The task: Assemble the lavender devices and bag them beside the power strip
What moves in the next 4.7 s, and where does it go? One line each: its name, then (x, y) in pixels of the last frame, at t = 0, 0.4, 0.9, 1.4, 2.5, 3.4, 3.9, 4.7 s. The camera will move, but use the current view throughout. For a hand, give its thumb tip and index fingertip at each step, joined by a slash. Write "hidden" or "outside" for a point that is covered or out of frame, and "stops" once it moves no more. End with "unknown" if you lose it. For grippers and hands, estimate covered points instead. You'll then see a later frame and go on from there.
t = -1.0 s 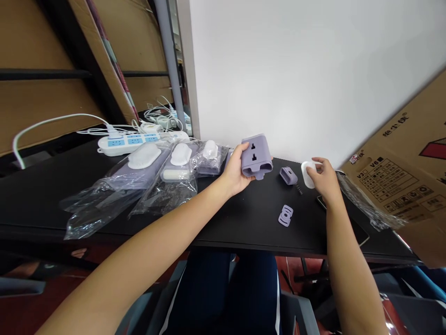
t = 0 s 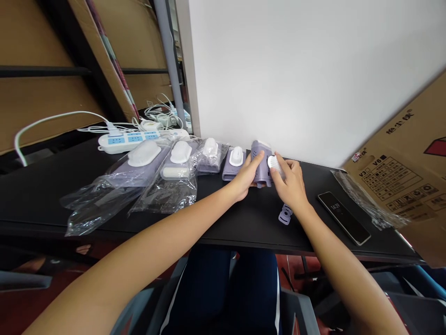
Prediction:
lavender device housing: (261, 163) (265, 163) (266, 164) (267, 166) (268, 175) (266, 174) stops
white oval attachment: (273, 166) (279, 170) (278, 171) (277, 172) (275, 177) (274, 176) (272, 180) (273, 176)
left hand: (265, 150)/(266, 155) (267, 151)/(271, 152) (269, 154)/(270, 150) (269, 155)/(270, 151) (267, 163)/(275, 177) (264, 162)/(274, 176) (263, 164)/(271, 179) (264, 159)/(275, 173)
right hand: (273, 169)/(274, 155) (280, 163)/(276, 156) (279, 164)/(275, 157) (278, 166)/(274, 158) (280, 171)/(273, 164) (273, 171)/(269, 166) (268, 176)/(264, 171) (259, 193)/(276, 152)

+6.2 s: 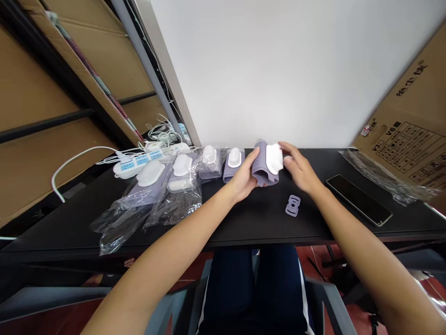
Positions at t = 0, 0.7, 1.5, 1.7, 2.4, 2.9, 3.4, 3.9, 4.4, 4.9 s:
lavender device housing: (263, 164) (247, 148) (268, 170) (263, 168) (266, 176) (267, 181) stops
white oval attachment: (275, 158) (253, 138) (265, 186) (271, 171) (266, 168) (269, 173) stops
flat slotted lavender plate: (293, 206) (293, 206) (293, 206) (293, 206) (293, 206) (282, 165) (263, 154) (265, 156) (268, 157) (269, 157)
metal coil spring: hidden hidden (289, 154) (298, 149) (285, 187) (291, 154) (287, 149) (283, 155) (280, 159) (280, 160)
left hand: (260, 147)/(272, 156) (238, 133)/(248, 140) (276, 173)/(269, 154) (266, 154)/(267, 151) (263, 166)/(258, 157) (273, 162)/(277, 159) (260, 151)/(259, 151) (263, 158)/(266, 152) (270, 164)/(275, 162) (268, 164)/(272, 162)
right hand: (283, 159)/(277, 144) (283, 173)/(283, 166) (286, 159)/(290, 158) (295, 154)/(294, 155) (298, 204)/(288, 195) (284, 171)/(290, 175) (282, 156)/(278, 155) (279, 159)/(278, 157) (276, 164)/(274, 159) (273, 166)/(276, 157)

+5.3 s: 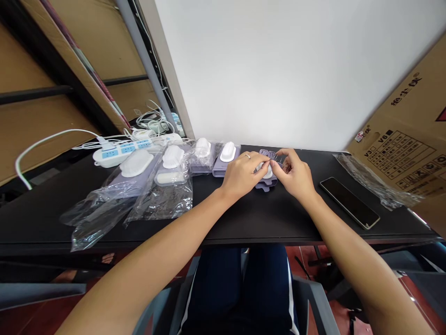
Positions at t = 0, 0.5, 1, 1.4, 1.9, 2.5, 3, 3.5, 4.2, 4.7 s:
left hand: (265, 163)/(268, 163) (266, 164)/(269, 163) (265, 163)/(270, 151) (267, 163)/(270, 147) (266, 162)/(269, 148) (267, 165)/(267, 155) (266, 164)/(274, 151) (267, 165)/(275, 152) (267, 164)/(276, 147) (268, 164)/(277, 147)

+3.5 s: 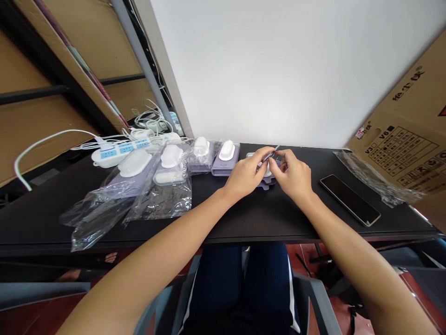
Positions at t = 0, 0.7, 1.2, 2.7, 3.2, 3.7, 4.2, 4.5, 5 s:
metal coil spring: (278, 161) (277, 159) (275, 156) hidden hidden hidden hidden (284, 195) (277, 198)
left hand: (266, 163)/(274, 150) (266, 162)/(275, 145) (267, 162)/(276, 145) (269, 161)/(275, 149) (268, 159)/(273, 149) (267, 160)/(273, 157) (269, 162)/(272, 160) stops
right hand: (270, 161)/(274, 156) (271, 158)/(275, 153) (272, 158)/(275, 150) (274, 155)/(278, 147) (273, 156)/(277, 148) (272, 159)/(277, 154) (272, 161)/(276, 159) (275, 158)/(277, 164) (276, 164)/(275, 169)

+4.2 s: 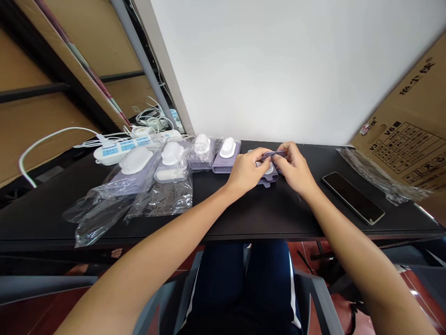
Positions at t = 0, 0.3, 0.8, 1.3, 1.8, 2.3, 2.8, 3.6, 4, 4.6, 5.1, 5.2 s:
flat slotted lavender plate: (274, 154) (271, 159) (271, 160) (272, 152) (271, 153) (273, 157) (275, 161) (271, 152) (246, 133) stops
lavender end cap: hidden (284, 170) (284, 170) (284, 170) (284, 170) (284, 170) (284, 170) (284, 170) (285, 166) (283, 150) stops
metal coil spring: hidden (286, 193) (279, 195) (278, 186) (284, 186) (279, 197) (274, 201) (306, 151) (274, 140) (265, 141) stops
left hand: (270, 159)/(274, 157) (268, 160)/(272, 159) (268, 163)/(273, 159) (270, 149)/(272, 145) (268, 152)/(273, 149) (268, 159)/(275, 158) (269, 163)/(276, 162) (270, 148)/(272, 143) (253, 138)/(248, 127) (255, 137)/(248, 119) (256, 141)/(251, 122) (256, 141)/(252, 122)
right hand: (274, 158)/(277, 156) (277, 155)/(279, 161) (278, 161)/(277, 166) (277, 148)/(277, 154) (278, 151)/(274, 156) (276, 159)/(275, 162) (272, 166)/(277, 168) (279, 152)/(274, 143) (283, 174)/(287, 163) (285, 159)/(284, 145) stops

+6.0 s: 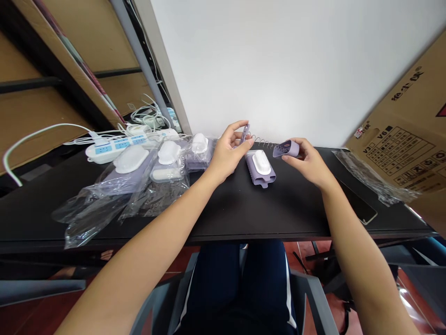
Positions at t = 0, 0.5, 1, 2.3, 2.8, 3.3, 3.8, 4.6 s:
flat slotted lavender plate: (245, 134) (249, 133) (251, 144) (247, 146) (247, 145) (253, 150) (244, 145) (279, 131)
lavender end cap: (286, 149) (292, 149) (292, 151) (286, 155) (284, 155) (282, 159) (290, 153) (318, 147)
metal coil spring: (265, 142) (270, 143) (273, 151) (268, 152) (267, 152) (270, 157) (269, 150) (296, 136)
left hand: (253, 141)/(248, 122) (257, 146)/(250, 125) (265, 152)/(263, 132) (267, 149)/(256, 142) (268, 149)/(257, 141) (273, 153)/(263, 146) (262, 145)/(255, 138) (255, 173)/(270, 161)
right hand: (282, 158)/(286, 144) (295, 142)/(290, 139) (293, 142)/(289, 136) (297, 138)/(283, 137) (292, 138)/(282, 136) (285, 143)/(279, 140) (288, 142)/(289, 135) (321, 132)/(318, 137)

